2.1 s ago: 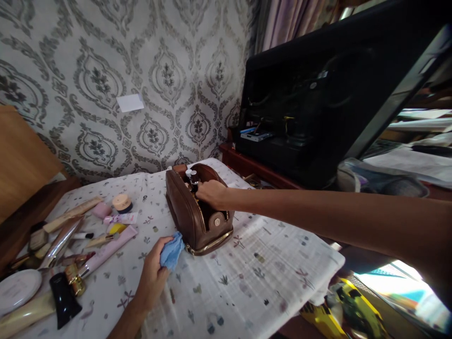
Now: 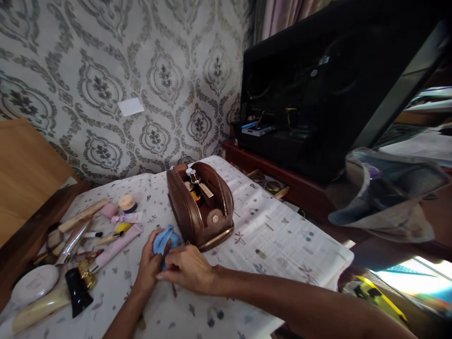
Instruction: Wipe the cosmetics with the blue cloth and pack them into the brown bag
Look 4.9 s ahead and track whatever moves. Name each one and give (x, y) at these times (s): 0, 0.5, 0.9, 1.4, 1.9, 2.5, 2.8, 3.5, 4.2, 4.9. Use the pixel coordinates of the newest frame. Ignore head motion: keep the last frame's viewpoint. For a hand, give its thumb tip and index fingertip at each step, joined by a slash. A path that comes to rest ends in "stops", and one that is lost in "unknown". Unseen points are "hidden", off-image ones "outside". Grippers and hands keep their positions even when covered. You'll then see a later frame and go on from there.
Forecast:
blue cloth: (165, 242) (163, 240) (162, 239) (162, 244) (161, 246) (158, 250) (159, 249) (121, 258) (88, 278) (102, 239)
left hand: (168, 249)/(166, 234) (168, 237)/(164, 232) (164, 234)/(159, 230) (165, 239)/(158, 229) (166, 247)/(161, 241) (164, 249)/(162, 243) (163, 249)/(161, 243) (123, 261)/(125, 254) (85, 290)/(96, 276) (93, 246)/(104, 227)
right hand: (156, 280)/(168, 276) (155, 281)/(157, 281) (157, 276)/(154, 275) (154, 290)/(160, 285) (158, 272)/(155, 267) (162, 272)/(155, 241) (163, 272)/(155, 241) (161, 271)/(154, 245) (161, 281)/(158, 263) (149, 277)/(139, 272)

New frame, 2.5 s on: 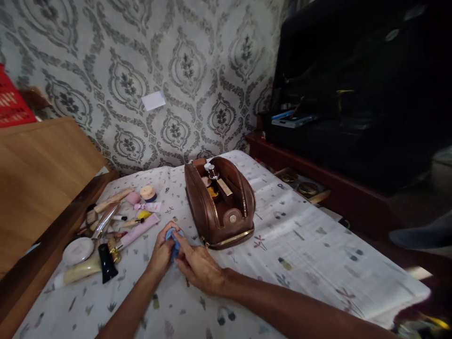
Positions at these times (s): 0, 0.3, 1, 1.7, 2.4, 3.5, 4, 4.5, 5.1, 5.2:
blue cloth: (172, 240) (173, 240) (139, 243) (113, 254) (126, 223) (150, 254) (168, 256) (156, 251) (150, 265) (149, 268)
small jar with yellow lid: (143, 216) (143, 216) (143, 216) (143, 216) (141, 217) (163, 242) (164, 248) (166, 253) (161, 255) (161, 256)
left hand: (178, 241)/(177, 234) (178, 240)/(176, 234) (141, 246)/(143, 239) (111, 264)/(120, 254) (118, 228)/(127, 213) (167, 253)/(164, 239) (172, 255)/(176, 240) (160, 241)/(159, 235) unknown
right hand: (176, 262)/(170, 231) (176, 262)/(170, 232) (174, 261)/(169, 235) (174, 271)/(172, 252) (164, 263)/(155, 258) (162, 262)/(162, 239) (166, 264)/(163, 251) (162, 268)/(165, 250) (153, 273)/(155, 246) (153, 273)/(154, 245)

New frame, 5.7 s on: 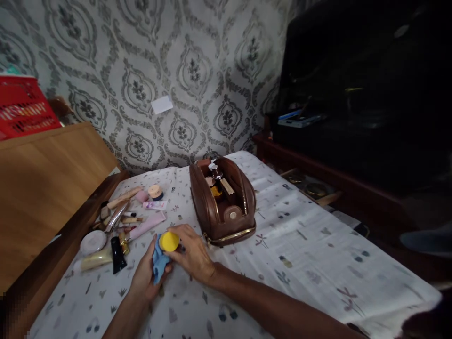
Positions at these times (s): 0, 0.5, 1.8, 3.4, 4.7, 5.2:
blue cloth: (160, 263) hidden (193, 217) (192, 213) hidden (196, 209)
small jar with yellow lid: (169, 242) (188, 226) (214, 186) (208, 187) hidden hidden
right hand: (163, 253)/(162, 232) (182, 239)/(174, 218) (213, 192)/(207, 187) unknown

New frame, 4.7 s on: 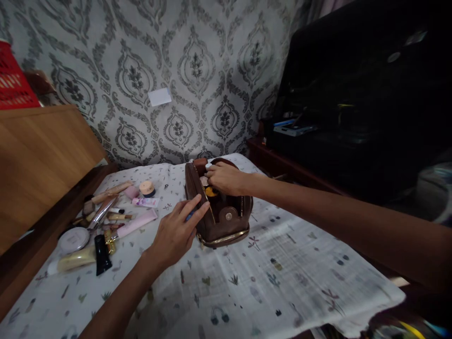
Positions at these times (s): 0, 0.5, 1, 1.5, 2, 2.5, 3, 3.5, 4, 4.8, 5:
blue cloth: hidden (194, 209) (184, 233) (134, 259) (101, 259) (100, 236) hidden hidden hidden hidden hidden
left hand: (188, 222)/(209, 203) (188, 223)/(207, 204) (182, 244)/(199, 222) (132, 271)/(147, 251) (100, 259)/(109, 245) (103, 235)/(113, 226) (119, 217)/(127, 215) (120, 215)/(125, 211) (125, 210)/(135, 202) (133, 205)/(142, 200) (134, 206)/(138, 197)
right hand: (215, 186)/(214, 188) (224, 187)/(221, 180) (222, 188)/(216, 180) (217, 189)/(215, 183) (208, 177)/(207, 174) (144, 276)/(137, 281) (146, 267)/(141, 269) (146, 266)/(141, 269) (147, 266)/(141, 268) (148, 265)/(142, 265) (149, 265)/(143, 261)

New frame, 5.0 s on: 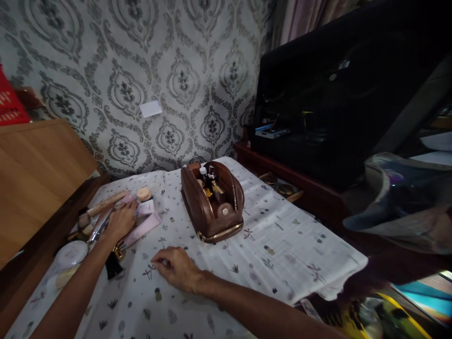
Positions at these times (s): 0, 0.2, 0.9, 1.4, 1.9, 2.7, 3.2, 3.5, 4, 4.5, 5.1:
blue cloth: hidden hidden (152, 249) (154, 234) (128, 222) (100, 209) (102, 210) (104, 211) (131, 237) (144, 249) (126, 263)
small pink and white tube: (145, 208) (139, 205) (163, 229) (163, 244) (155, 244) (157, 243) (158, 244) (159, 245) (155, 248) (165, 247) (158, 250)
slim white tube with black cap: hidden hidden hidden hidden hidden hidden hidden (111, 206) (145, 231) (154, 243) (149, 246)
shiny silver tube: (99, 226) (99, 226) (99, 226) (99, 226) (99, 226) (130, 207) (136, 210) stops
left hand: (133, 213)/(136, 205) (132, 214)/(132, 206) (162, 235)/(160, 235) (155, 236)/(158, 225) unknown
right hand: (154, 267)/(148, 265) (156, 265)/(148, 264) (158, 251)/(158, 231) (150, 257)/(154, 254) (149, 259)/(148, 244) (152, 248)/(155, 239) (154, 249)/(154, 239) (155, 250)/(154, 240) (158, 250)/(154, 244) (159, 244)/(158, 243) (160, 237)/(163, 234)

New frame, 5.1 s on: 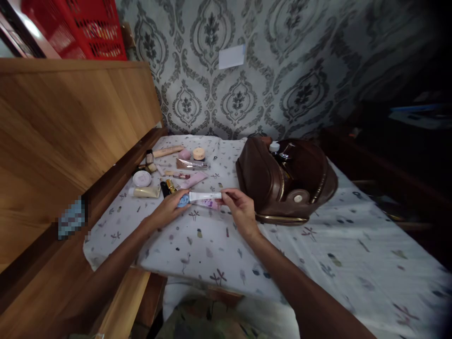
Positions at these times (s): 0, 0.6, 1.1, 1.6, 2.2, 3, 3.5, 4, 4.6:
blue cloth: (184, 201) (178, 210) (189, 208) (194, 204) stops
slim white tube with black cap: (206, 196) (201, 201) (208, 206) (324, 137) (287, 150) hidden hidden hidden hidden
left hand: (191, 204)/(192, 195) (193, 205)/(190, 201) (199, 202)/(200, 195) (204, 199)/(200, 197) stops
right hand: (222, 193)/(221, 193) (219, 197)/(217, 199) (218, 200)/(218, 202) (352, 127)/(354, 120) (291, 142)/(290, 137) (285, 151)/(281, 152) (291, 171)/(284, 171) (288, 169)/(279, 171) (286, 165)/(280, 164)

